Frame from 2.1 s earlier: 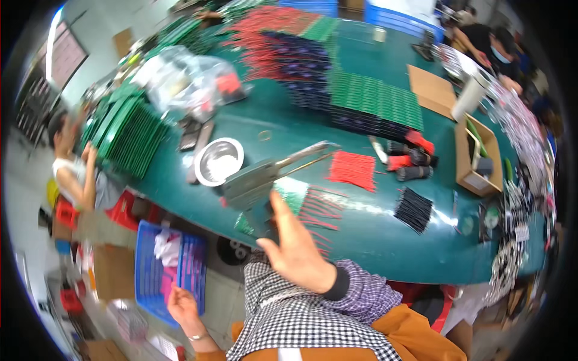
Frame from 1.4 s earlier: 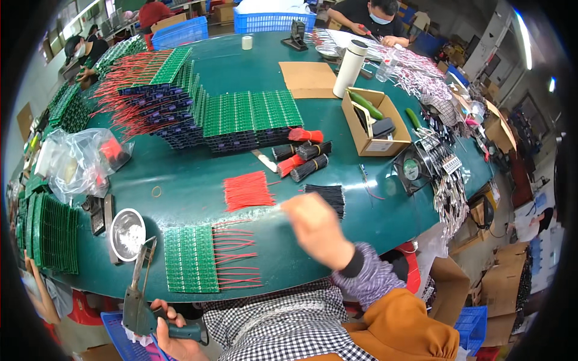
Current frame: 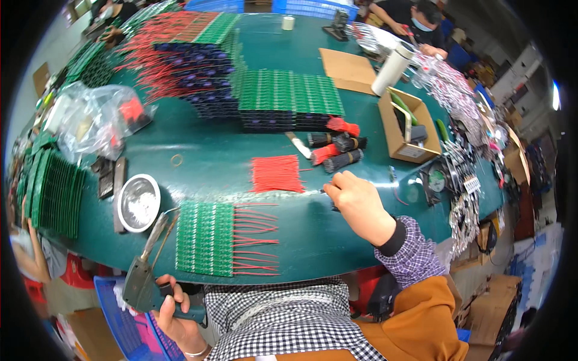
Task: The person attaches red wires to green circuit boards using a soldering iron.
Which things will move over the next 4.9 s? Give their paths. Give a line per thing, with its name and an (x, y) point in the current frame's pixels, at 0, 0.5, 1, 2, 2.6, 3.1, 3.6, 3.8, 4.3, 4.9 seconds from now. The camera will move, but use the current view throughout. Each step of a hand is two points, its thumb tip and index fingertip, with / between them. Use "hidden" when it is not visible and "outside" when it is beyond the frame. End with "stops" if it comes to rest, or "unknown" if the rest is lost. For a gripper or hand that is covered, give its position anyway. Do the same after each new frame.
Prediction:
dark green soldering gun: (146, 282) (145, 295) (162, 279) (206, 283) (209, 277) (205, 283) (210, 280) (164, 302) (151, 286) (205, 290)
small bunch of black wires: (323, 190) (289, 197) (244, 211) stops
left hand: (168, 298)/(161, 276) (167, 311)/(158, 287) (166, 297)/(157, 275) (218, 295)/(207, 284) (221, 289)/(211, 283) (216, 295)/(209, 289) (222, 294)/(213, 289) (172, 303)/(166, 292) (167, 294)/(154, 280) (217, 304)/(206, 288)
right hand: (335, 200)/(333, 195) (300, 208)/(296, 203) (257, 217)/(241, 206) (254, 224)/(242, 210) stops

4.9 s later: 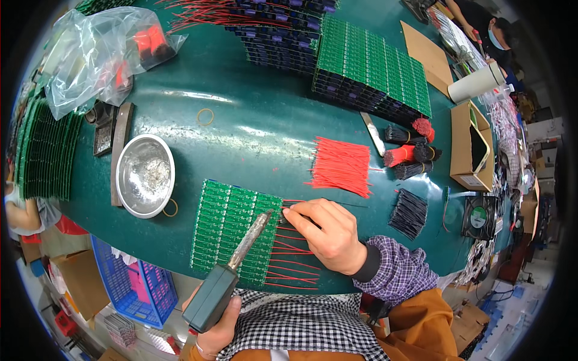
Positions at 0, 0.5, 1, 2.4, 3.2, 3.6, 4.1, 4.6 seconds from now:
left hand: (232, 301)/(221, 283) (239, 298)/(228, 288) (230, 302)/(219, 286) (237, 301)/(228, 291) (235, 303)/(226, 294) (236, 302)/(227, 293) (238, 301)/(229, 290) (231, 302)/(222, 288)

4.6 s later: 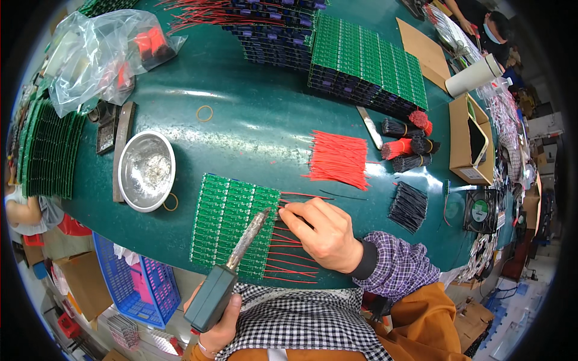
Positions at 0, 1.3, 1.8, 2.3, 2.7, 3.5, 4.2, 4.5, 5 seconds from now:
dark green soldering gun: (219, 284) (226, 285) (227, 284) (219, 289) (163, 312) (212, 291) (226, 287) (222, 288) (218, 290)
small bunch of black wires: (284, 208) (283, 214) (283, 214) (283, 213) (282, 214) stops
left hand: (231, 298)/(222, 284) (239, 301)/(228, 292) (240, 300)/(230, 292) (232, 302)/(221, 286) (177, 310)/(155, 294) (230, 309)/(221, 297) (240, 305)/(229, 295) (237, 305)/(230, 298) (237, 307)/(230, 303)
right hand: (295, 226)/(285, 210) (293, 231)/(284, 217) (293, 231)/(284, 218) (293, 230)/(284, 218) (293, 230)/(283, 218) (295, 239)/(285, 223) stops

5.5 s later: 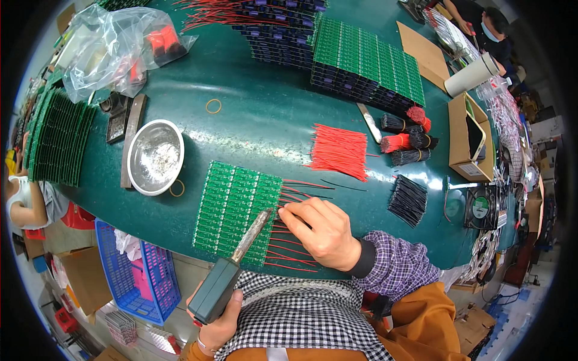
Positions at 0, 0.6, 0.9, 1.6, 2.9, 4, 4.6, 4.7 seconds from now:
dark green soldering gun: (223, 277) (225, 275) (221, 279) (221, 277) (207, 280) (222, 283) (231, 279) (232, 278)
left hand: (233, 294)/(226, 284) (238, 293)/(230, 287) (235, 294)/(229, 294) (238, 294)/(228, 286) (225, 295)/(214, 286) (239, 300)/(231, 292) (242, 296)/(233, 287) (243, 296)/(234, 286)

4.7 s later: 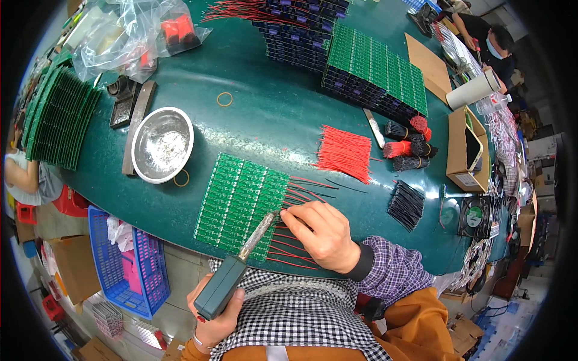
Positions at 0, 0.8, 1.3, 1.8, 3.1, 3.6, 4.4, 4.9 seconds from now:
dark green soldering gun: (229, 273) (225, 277) (226, 277) (210, 272) (149, 257) (152, 259) (157, 262) (163, 264)
small bunch of black wires: (286, 209) (286, 209) (286, 208) (286, 208) (351, 188) (323, 181) (331, 188) (331, 190)
left hand: (240, 293)/(231, 282) (238, 295)/(229, 284) (238, 295)/(231, 286) (225, 289)/(216, 282) (171, 260)/(162, 247) unknown

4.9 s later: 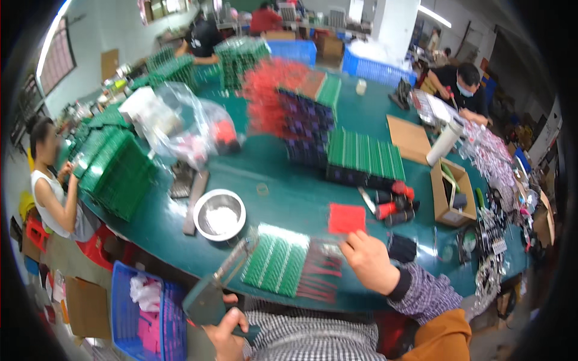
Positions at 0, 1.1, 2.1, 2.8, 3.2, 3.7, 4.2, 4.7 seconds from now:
dark green soldering gun: (212, 298) (251, 322) (247, 327) (251, 324) (249, 325) (254, 324) (257, 323) (251, 324)
small bunch of black wires: (340, 245) (309, 266) stops
left hand: (233, 312)/(215, 293) (263, 334)/(253, 326) (258, 339)/(251, 331) (261, 335)/(254, 327) stops
right hand: (349, 258)/(348, 254) (317, 278)/(309, 267) stops

